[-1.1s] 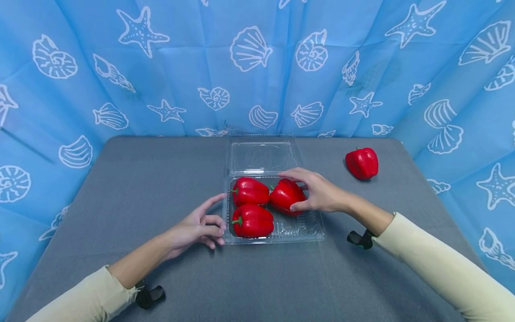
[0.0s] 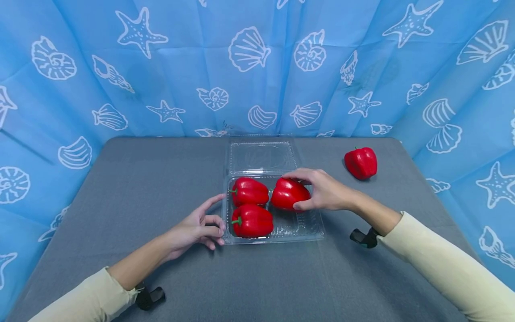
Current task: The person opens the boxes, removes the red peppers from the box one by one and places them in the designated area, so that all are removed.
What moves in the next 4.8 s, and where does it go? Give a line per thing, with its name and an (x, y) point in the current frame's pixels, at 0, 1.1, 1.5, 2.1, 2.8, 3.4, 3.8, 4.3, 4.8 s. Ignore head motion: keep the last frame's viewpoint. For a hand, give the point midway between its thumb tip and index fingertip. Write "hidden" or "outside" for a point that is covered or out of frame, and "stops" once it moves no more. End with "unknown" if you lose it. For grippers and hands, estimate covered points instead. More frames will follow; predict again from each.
red bell pepper: (291, 194) (301, 183) (305, 179) (312, 171) (327, 158) (335, 159) (334, 163) stops
right hand: (293, 193) (306, 183) (311, 177) (320, 169) (334, 155) (342, 156) stops

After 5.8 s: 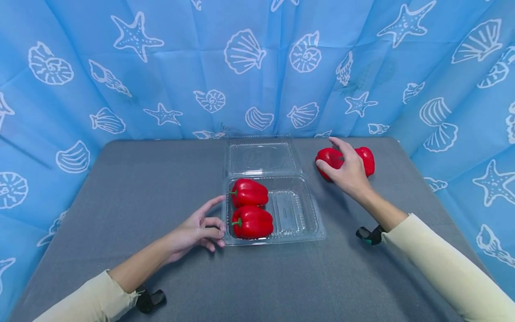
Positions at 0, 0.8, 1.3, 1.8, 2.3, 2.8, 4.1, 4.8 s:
right hand: (329, 151) (285, 190) (274, 211) (267, 215) (261, 215) (258, 220) stops

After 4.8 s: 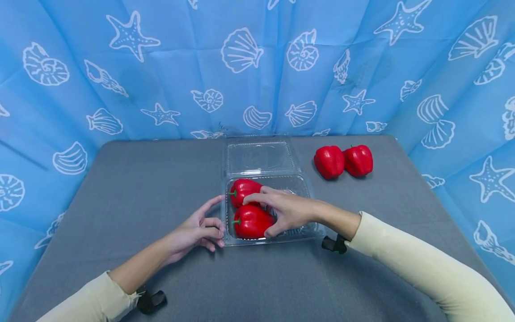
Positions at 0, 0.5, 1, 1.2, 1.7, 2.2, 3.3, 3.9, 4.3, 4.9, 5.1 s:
red bell pepper: (254, 222) (252, 220) (253, 220) (252, 219) (253, 217) (256, 217) (277, 206) (300, 192) (317, 187) (348, 187) (355, 187)
right hand: (260, 219) (257, 218) (258, 218) (258, 217) (259, 214) (262, 212) (285, 201) (309, 189) (328, 185) (360, 184) (368, 183)

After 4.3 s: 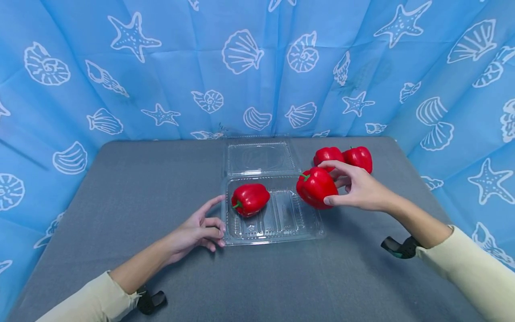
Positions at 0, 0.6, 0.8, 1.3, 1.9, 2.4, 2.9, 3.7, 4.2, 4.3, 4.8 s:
red bell pepper: (317, 188) (347, 188) (355, 189) (370, 191) (375, 192) (373, 193) stops
right hand: (328, 186) (359, 185) (368, 185) (383, 187) (387, 187) (384, 189) (382, 188) (383, 189) (386, 173) (384, 169) (353, 152)

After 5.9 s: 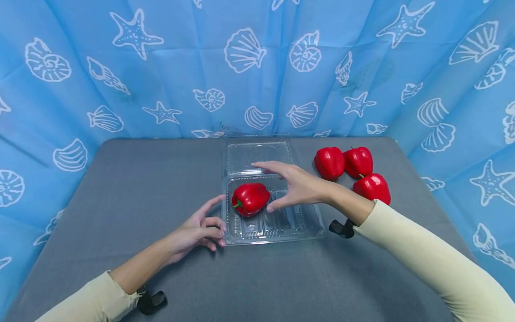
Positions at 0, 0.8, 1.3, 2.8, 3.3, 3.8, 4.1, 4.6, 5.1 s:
red bell pepper: (250, 199) (250, 199) (249, 203) (281, 211) (297, 202) (316, 195) (330, 187) (346, 187) (347, 190)
right hand: (265, 187) (252, 195) (251, 200) (282, 210) (297, 203) (314, 195) (331, 185) (348, 180) (351, 184)

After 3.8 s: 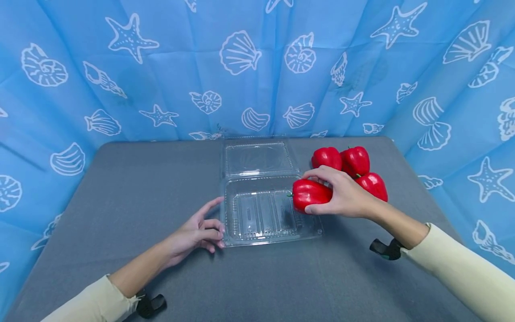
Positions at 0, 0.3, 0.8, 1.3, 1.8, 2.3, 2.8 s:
red bell pepper: (312, 195) (327, 186) (342, 187) (344, 190) (337, 198) (335, 196) (333, 194)
right hand: (311, 195) (328, 185) (345, 180) (348, 183) (344, 190) (341, 188) (339, 185)

